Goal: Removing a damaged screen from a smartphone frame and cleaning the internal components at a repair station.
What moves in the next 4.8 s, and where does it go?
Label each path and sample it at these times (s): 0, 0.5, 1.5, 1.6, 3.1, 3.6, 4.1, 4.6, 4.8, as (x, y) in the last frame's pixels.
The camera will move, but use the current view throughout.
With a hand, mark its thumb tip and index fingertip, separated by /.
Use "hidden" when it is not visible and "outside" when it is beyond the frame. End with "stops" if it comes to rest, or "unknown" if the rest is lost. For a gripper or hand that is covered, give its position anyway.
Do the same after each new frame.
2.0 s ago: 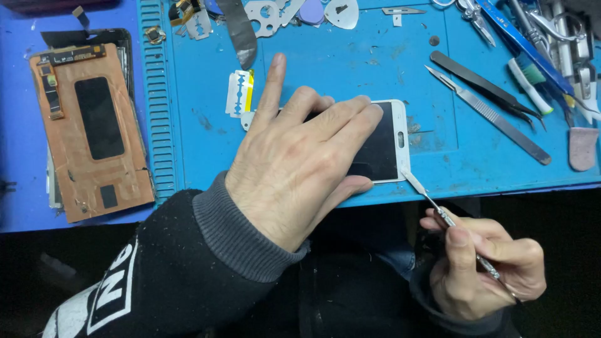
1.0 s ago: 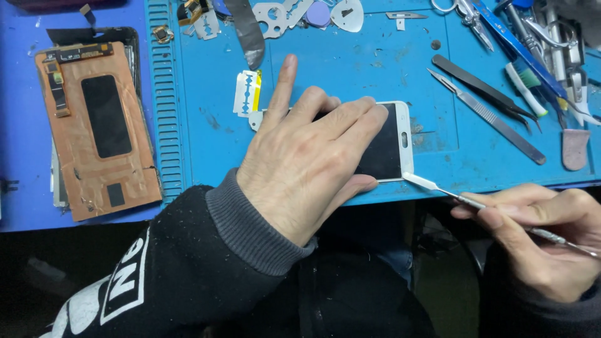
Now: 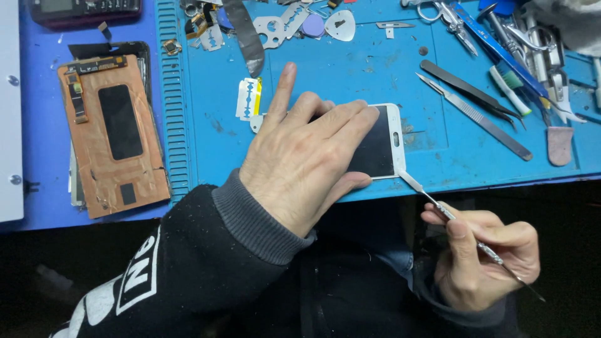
metal spatula pry tool: (468, 234) (496, 223) (476, 220) (474, 224) (472, 239) (445, 259) (419, 271) (449, 245) (463, 243)
left hand: (359, 179)/(370, 108) (362, 172)/(373, 102) (362, 172)/(378, 100) (362, 174)/(376, 100) (375, 183)/(393, 113) (375, 195)/(393, 128) (375, 195)/(392, 130) (380, 193)/(391, 124) (382, 194)/(395, 123)
right hand: (457, 227)/(486, 232) (473, 212)/(509, 214) (454, 215)/(469, 217) (451, 222)/(473, 218) (446, 231)/(472, 239) (421, 241)/(439, 262) (397, 254)/(410, 264) (422, 220)/(439, 232) (434, 207)/(451, 224)

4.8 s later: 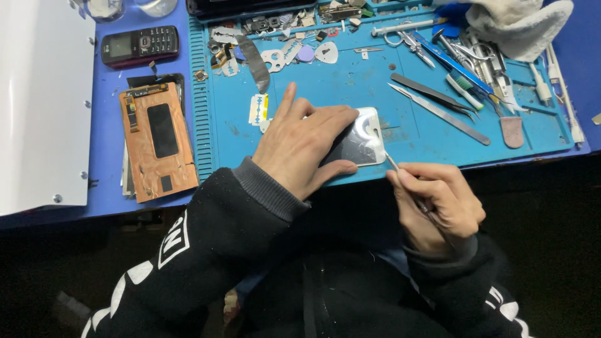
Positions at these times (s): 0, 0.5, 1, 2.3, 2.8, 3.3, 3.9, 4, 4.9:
metal spatula pry tool: (414, 194) (418, 171) (420, 166) (428, 201) (456, 203) (424, 198) (376, 190) stops
left hand: (353, 168)/(354, 113) (353, 169)/(351, 105) (351, 173)/(348, 106) (347, 174)/(342, 94) (346, 169)/(344, 89) (343, 173)/(342, 89) (348, 177)/(343, 85) (343, 177)/(340, 84) (306, 171)/(292, 87)
right hand: (391, 172)/(403, 180) (396, 167)/(405, 160) (395, 155)/(405, 154) (405, 199)/(419, 190) (430, 199)/(446, 191) (402, 195)/(416, 188) (363, 184)/(369, 186) (363, 182)/(369, 186) (366, 188)/(371, 195)

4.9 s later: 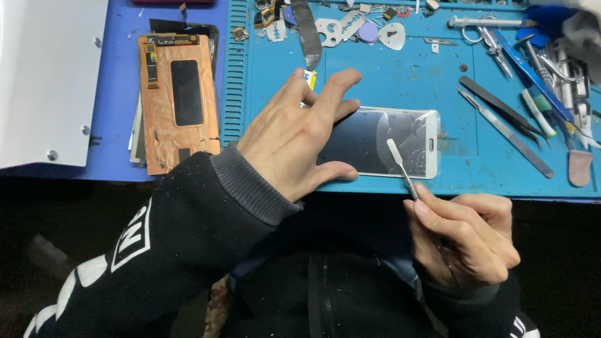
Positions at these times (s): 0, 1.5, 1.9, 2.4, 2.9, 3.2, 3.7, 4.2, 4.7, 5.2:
metal spatula pry tool: (423, 208) (396, 221) (414, 219) (413, 217) (409, 206) (411, 193) (414, 218) (416, 236) (429, 233) (423, 226)
left hand: (346, 171)/(354, 76) (345, 172)/(350, 88) (348, 172)/(353, 91) (348, 173)/(356, 92) (349, 177)/(355, 102) (348, 178)/(354, 102) (349, 177)/(353, 94) (351, 178)/(352, 98) stops
right hand: (409, 201)/(416, 210) (385, 214)/(385, 217) (403, 209)/(407, 217) (407, 236)/(417, 233) (412, 206)/(415, 216) (411, 188)/(412, 201) (414, 220)/(420, 232) (412, 244)/(421, 251) (431, 236)/(440, 245) (422, 227)/(433, 238)

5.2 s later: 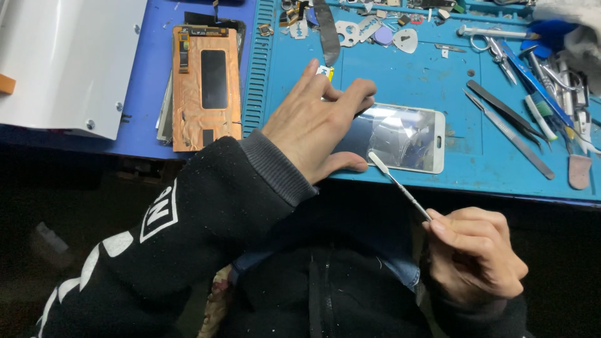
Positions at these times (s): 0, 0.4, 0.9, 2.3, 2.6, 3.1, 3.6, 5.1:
metal spatula pry tool: (426, 216) (408, 203) (399, 188) (392, 189) (392, 187) (385, 174) (382, 176) (387, 193)
left hand: (359, 167)/(367, 93) (358, 168)/(368, 91) (357, 168)/(369, 92) (357, 170)/(369, 87) (356, 169)/(368, 85) (323, 156)/(329, 47) (324, 152)/(332, 48) (326, 154)/(335, 74)
right hand: (425, 218)/(436, 227) (406, 202)/(414, 215) (397, 186)/(402, 194) (392, 187)/(392, 186) (386, 184)/(388, 180) (393, 189)/(388, 169) (395, 193)/(385, 169) (397, 212)/(386, 190)

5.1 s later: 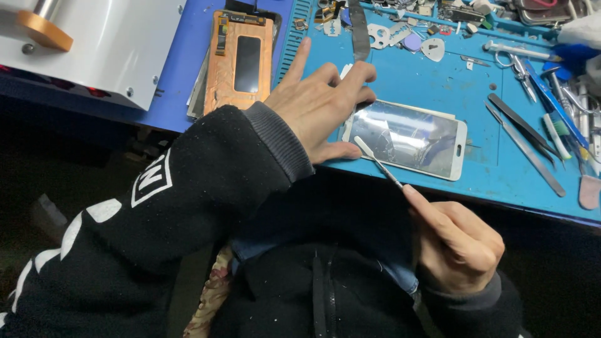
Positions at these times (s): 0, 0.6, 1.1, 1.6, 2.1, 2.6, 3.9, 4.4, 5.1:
metal spatula pry tool: (409, 193) (394, 175) (398, 177) (396, 175) (394, 172) (397, 171) (392, 178) (395, 193) (415, 220)
right hand: (418, 213)/(410, 190) (406, 182)/(398, 164) (410, 186)/(402, 167) (406, 202)/(417, 190) (403, 191)/(416, 190) (409, 199)/(421, 196) (401, 186)/(406, 185) (410, 209)/(413, 208) (429, 227)/(434, 224)

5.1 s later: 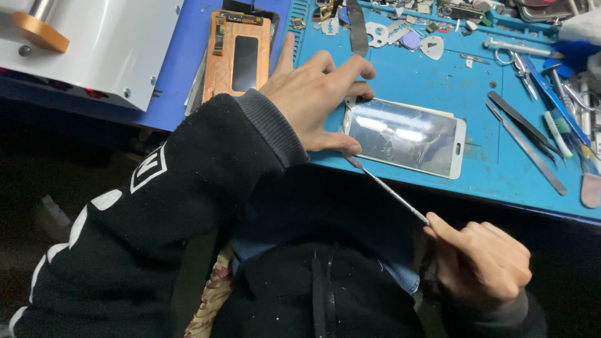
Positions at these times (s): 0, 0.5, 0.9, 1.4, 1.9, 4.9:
metal spatula pry tool: (417, 214) (470, 217) (532, 229) (515, 228) (440, 176) hidden
left hand: (356, 147)/(370, 76) (353, 155)/(375, 67) (359, 149)/(378, 70) (355, 152)/(381, 73) (353, 154)/(383, 79) (326, 154)/(334, 136)
right hand: (431, 221)/(436, 217) (496, 241)/(506, 236) (572, 270)/(569, 256) (541, 263)/(545, 245) (451, 192)/(461, 175) outside

